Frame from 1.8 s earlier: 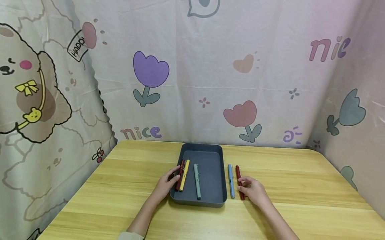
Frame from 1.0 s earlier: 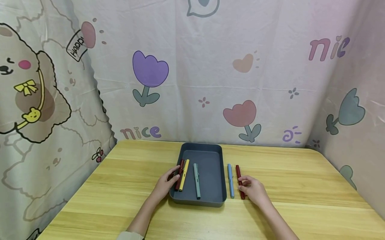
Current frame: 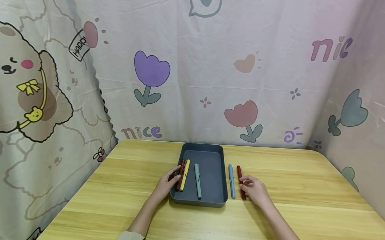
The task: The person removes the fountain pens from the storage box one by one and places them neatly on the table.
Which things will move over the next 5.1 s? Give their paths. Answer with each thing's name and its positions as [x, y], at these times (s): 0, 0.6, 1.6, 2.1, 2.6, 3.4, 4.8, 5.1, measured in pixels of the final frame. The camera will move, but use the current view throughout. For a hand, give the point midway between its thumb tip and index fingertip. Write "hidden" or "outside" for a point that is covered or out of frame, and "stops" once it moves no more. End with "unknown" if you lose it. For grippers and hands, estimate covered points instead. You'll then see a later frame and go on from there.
pale green fountain pen: [198, 181] [198, 181] [198, 181] [198, 181] [198, 181] [198, 181] [201, 179] [206, 179]
right hand: [237, 185] [234, 181] [204, 178] [192, 182] [190, 185] [190, 187] [194, 183] [198, 182]

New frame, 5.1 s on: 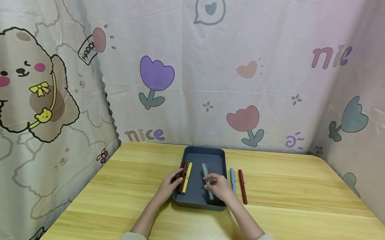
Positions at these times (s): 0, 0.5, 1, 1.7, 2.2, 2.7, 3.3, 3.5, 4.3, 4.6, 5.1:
pale green fountain pen: [208, 181] [215, 180] [224, 180] [237, 180] [244, 182] [251, 183] [253, 184] [254, 185] stops
right hand: [200, 185] [207, 183] [217, 183] [231, 183] [240, 184] [246, 185] [249, 186] stops

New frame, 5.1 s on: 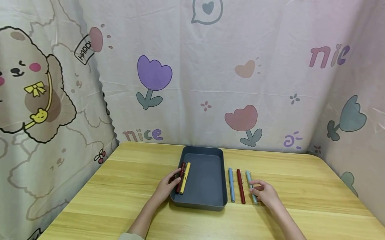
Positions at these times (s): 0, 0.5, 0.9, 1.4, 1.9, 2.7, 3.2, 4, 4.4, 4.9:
right hand: [248, 189] [248, 188] [249, 190] [250, 190] [250, 190] [250, 190] [250, 190] [248, 185] [239, 182] [215, 179]

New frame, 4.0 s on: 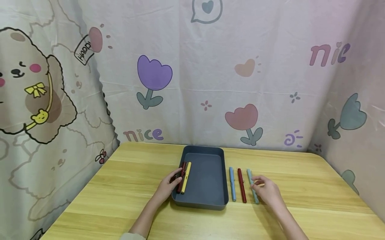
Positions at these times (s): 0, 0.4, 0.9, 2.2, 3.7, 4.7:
right hand: [249, 185] [240, 181] [216, 178] [179, 183] [183, 185] [188, 183]

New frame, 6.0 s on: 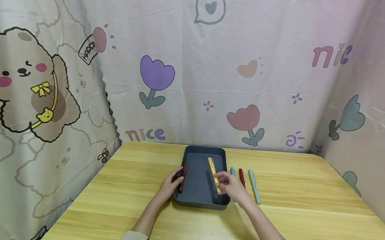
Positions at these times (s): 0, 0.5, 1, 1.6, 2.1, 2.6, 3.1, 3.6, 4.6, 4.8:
yellow fountain pen: [215, 175] [227, 177] [239, 179] [248, 179] [255, 179] [260, 181] [262, 183] [263, 186] stops
right hand: [211, 182] [225, 184] [237, 185] [247, 186] [254, 188] [259, 188] [261, 190] [263, 192] [265, 193] [266, 194]

